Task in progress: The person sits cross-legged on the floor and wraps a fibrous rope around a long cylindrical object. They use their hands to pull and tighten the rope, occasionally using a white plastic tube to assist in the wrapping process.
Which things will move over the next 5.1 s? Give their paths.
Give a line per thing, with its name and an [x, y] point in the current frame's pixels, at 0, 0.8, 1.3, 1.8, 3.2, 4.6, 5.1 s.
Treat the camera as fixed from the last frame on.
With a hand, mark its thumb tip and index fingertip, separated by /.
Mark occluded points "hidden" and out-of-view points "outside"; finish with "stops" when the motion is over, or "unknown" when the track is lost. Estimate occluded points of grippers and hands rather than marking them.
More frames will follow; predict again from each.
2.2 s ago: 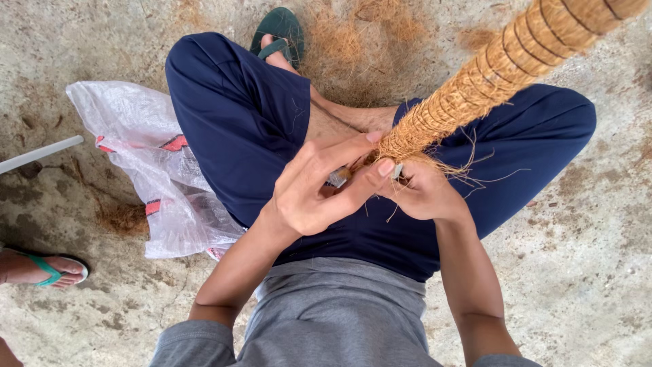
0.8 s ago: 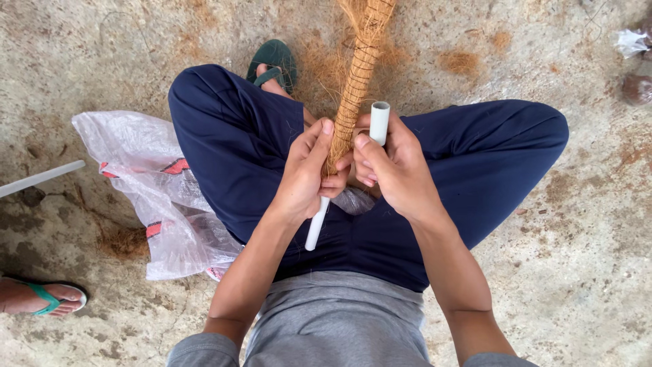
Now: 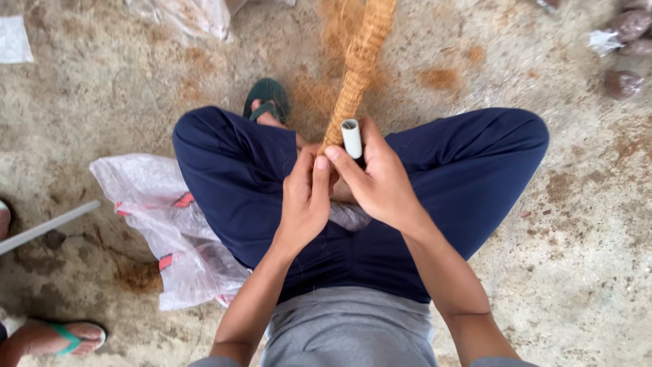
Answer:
long pipe wrapped in coconut fiber: [356, 80] [338, 99] [355, 104] [347, 110] [344, 120] [394, 137] [418, 147]
short white tube with black thread: [352, 143] [360, 155] [369, 144] [370, 141] [361, 161] [406, 168] [410, 182]
left hand: [323, 156]/[332, 150] [321, 153]/[320, 158] [317, 159]/[332, 178] [332, 161]/[335, 154] [313, 169]/[336, 188] [350, 231]/[353, 219] [344, 198]/[340, 186]
right hand: [334, 149]/[340, 137] [340, 155]/[356, 159] [347, 158]/[335, 129] [346, 152]/[339, 151] [342, 175]/[338, 161] [397, 193]/[371, 186] [384, 200]/[369, 187]

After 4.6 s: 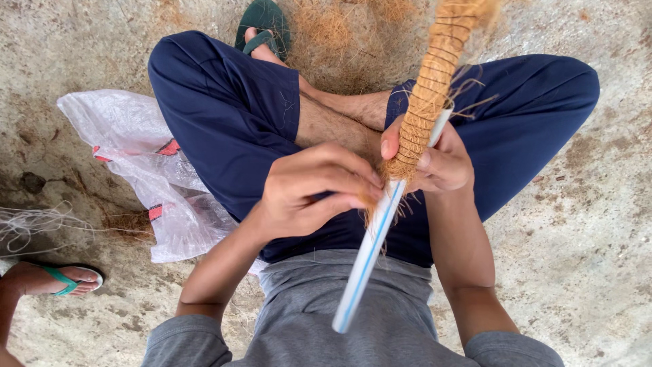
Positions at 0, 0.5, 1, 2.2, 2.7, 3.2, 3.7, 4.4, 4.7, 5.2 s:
long pipe wrapped in coconut fiber: [432, 87] [464, 101] [478, 139] [534, 287] [524, 288] outside outside outside outside outside
short white tube with black thread: [439, 127] [443, 146] hidden [552, 261] [519, 257] [464, 166] [460, 151] [446, 122] [438, 110] [460, 101]
left hand: [366, 202]/[372, 190] [362, 163]/[358, 148] [398, 186]/[373, 150] [387, 242]/[401, 183] [392, 237]/[404, 228] [375, 184]/[378, 172] [394, 187]/[378, 162] [378, 146]/[360, 122] [369, 131]/[349, 101] [359, 120]/[352, 100]
right hand: [424, 158]/[392, 147] [408, 166]/[389, 148] [418, 172]/[417, 140] [487, 288]/[468, 270] [522, 289]/[440, 262] [414, 171]/[405, 149] [417, 162]/[406, 128] [407, 135]/[377, 99] [399, 124]/[375, 71] [394, 116]/[407, 76]

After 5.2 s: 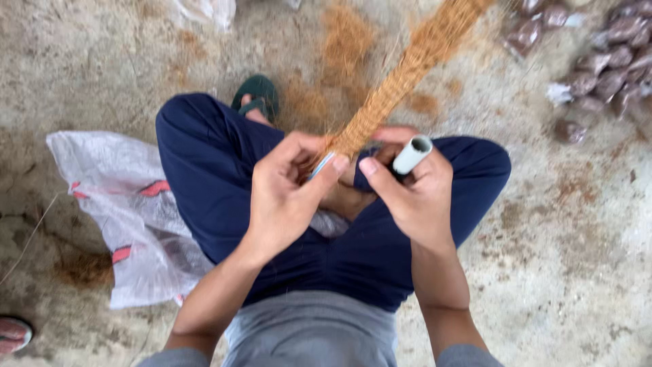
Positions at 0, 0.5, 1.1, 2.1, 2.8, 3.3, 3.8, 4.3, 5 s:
long pipe wrapped in coconut fiber: [389, 92] [383, 101] [370, 107] [354, 116] [382, 118] [358, 114] [357, 124] [370, 113] [508, 64]
short white tube with black thread: [410, 158] [397, 152] [393, 147] [383, 142] [388, 146] [379, 154] [372, 152] [385, 122] [474, 106]
clump of loose coconut fiber: [346, 37] [346, 37] [346, 37] [346, 37] [346, 37] [346, 37] [346, 37] [346, 37] [388, 31]
left hand: [339, 166]/[334, 152] [334, 164]/[335, 154] [335, 163]/[344, 160] [327, 164]/[331, 160] [333, 158]/[343, 182] [325, 157]/[334, 166] [312, 165]/[337, 187] [333, 147]/[354, 166] unknown
right hand: [365, 165]/[374, 139] [357, 158]/[364, 130] [358, 155]/[354, 147] [360, 162]/[353, 153] [358, 153]/[360, 153] [354, 160]/[356, 137] [346, 168]/[331, 142] [369, 130]/[368, 134] [457, 100]/[456, 109]

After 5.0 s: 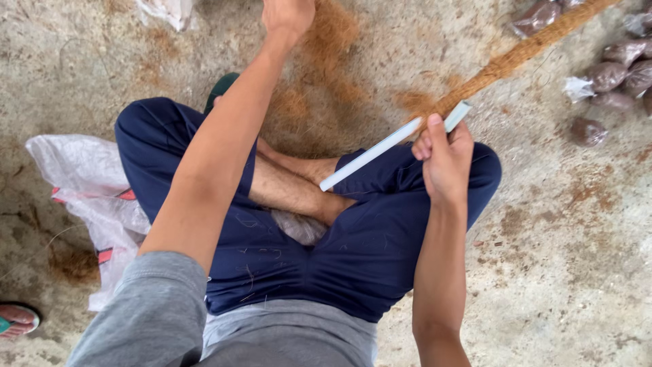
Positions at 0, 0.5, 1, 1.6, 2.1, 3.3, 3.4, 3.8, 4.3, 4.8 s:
long pipe wrapped in coconut fiber: [494, 71] [445, 62] [452, 84] [439, 75] [415, 91] [423, 83] [424, 85] [422, 85] [418, 91] [414, 94]
short white tube with black thread: [453, 119] [412, 116] [427, 125] [409, 125] [391, 139] [406, 122] [406, 123] [404, 129] stops
clump of loose coconut fiber: [326, 68] [371, 38] [379, 113] [231, 60] [333, 126] [193, 83] [214, 90] [284, 110] [287, 117] [298, 124]
right hand: [435, 112]/[434, 121] [390, 116]/[388, 110] [401, 123]/[405, 123] [390, 120]/[403, 125] [368, 141]/[367, 135] [387, 117]/[393, 118] [389, 116]/[398, 120] [385, 120]/[396, 115] [387, 122]/[398, 119] [384, 124]/[394, 124]

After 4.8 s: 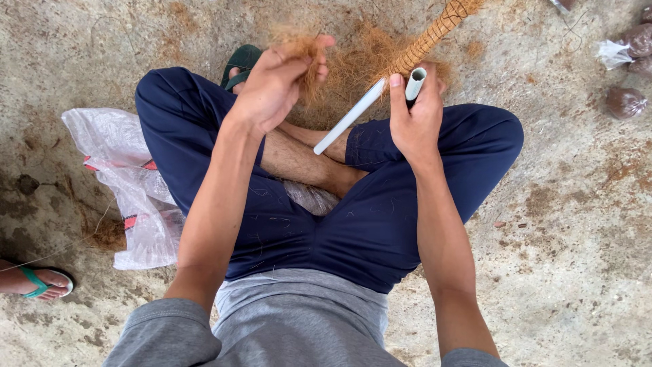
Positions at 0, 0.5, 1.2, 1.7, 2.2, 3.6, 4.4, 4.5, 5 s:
long pipe wrapped in coconut fiber: [425, 43] [422, 45] [417, 67] [426, 50] [457, 44] outside [495, 3] [493, 5] [491, 9]
short white tube with black thread: [414, 87] [413, 88] [414, 109] [418, 96] [441, 82] [426, 85] stops
clump of loose coconut fiber: [301, 59] [313, 64] [341, 81] [241, 40] [247, 33] [274, 57] [262, 34] [258, 39] [269, 50]
left hand: [307, 58]/[329, 43] [318, 61]/[336, 79] [353, 99]/[352, 117] [227, 11]/[254, 18] [233, 22]/[246, 61] [282, 60]/[291, 62] [281, 54]/[296, 63] [281, 50]/[298, 59] [285, 62]/[299, 62]
right hand: [394, 77]/[405, 78] [394, 77]/[404, 78] [385, 104]/[382, 87] [396, 85]/[401, 80] [428, 68]/[436, 67] [414, 75]/[432, 69] stops

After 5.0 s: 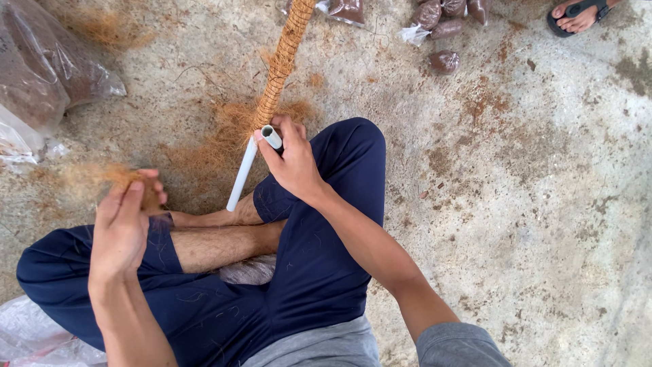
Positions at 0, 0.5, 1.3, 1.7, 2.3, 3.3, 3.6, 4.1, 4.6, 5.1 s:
long pipe wrapped in coconut fiber: [281, 66] [279, 70] [273, 92] [271, 94] [270, 97] [215, 151] [231, 144] [225, 149] [221, 153] [217, 157]
short white tube with black thread: [273, 139] [273, 139] [277, 138] [277, 138] [277, 137] [257, 191] [262, 184] [258, 186] [256, 188] [253, 191]
clump of loose coconut fiber: [117, 183] [131, 174] [175, 165] [204, 167] [159, 166] [191, 165] [185, 165] [191, 170] [187, 172] [191, 181]
left hand: [140, 185]/[154, 177] [165, 180]/[175, 179] [182, 170]/[210, 176] [205, 175]/[207, 186] [182, 173]/[201, 178] [218, 171]/[234, 160] [182, 165]/[199, 165] [185, 162]/[197, 166] [150, 166]/[185, 180] [159, 167]/[169, 160]
right hand: [256, 138]/[268, 127] [258, 137]/[269, 128] [259, 131]/[271, 129] [259, 131]/[270, 128] [257, 132]/[270, 129] [234, 202]/[224, 185] [238, 198]/[225, 174] [236, 198]/[226, 181] [234, 201]/[225, 187] [231, 203]/[222, 189]

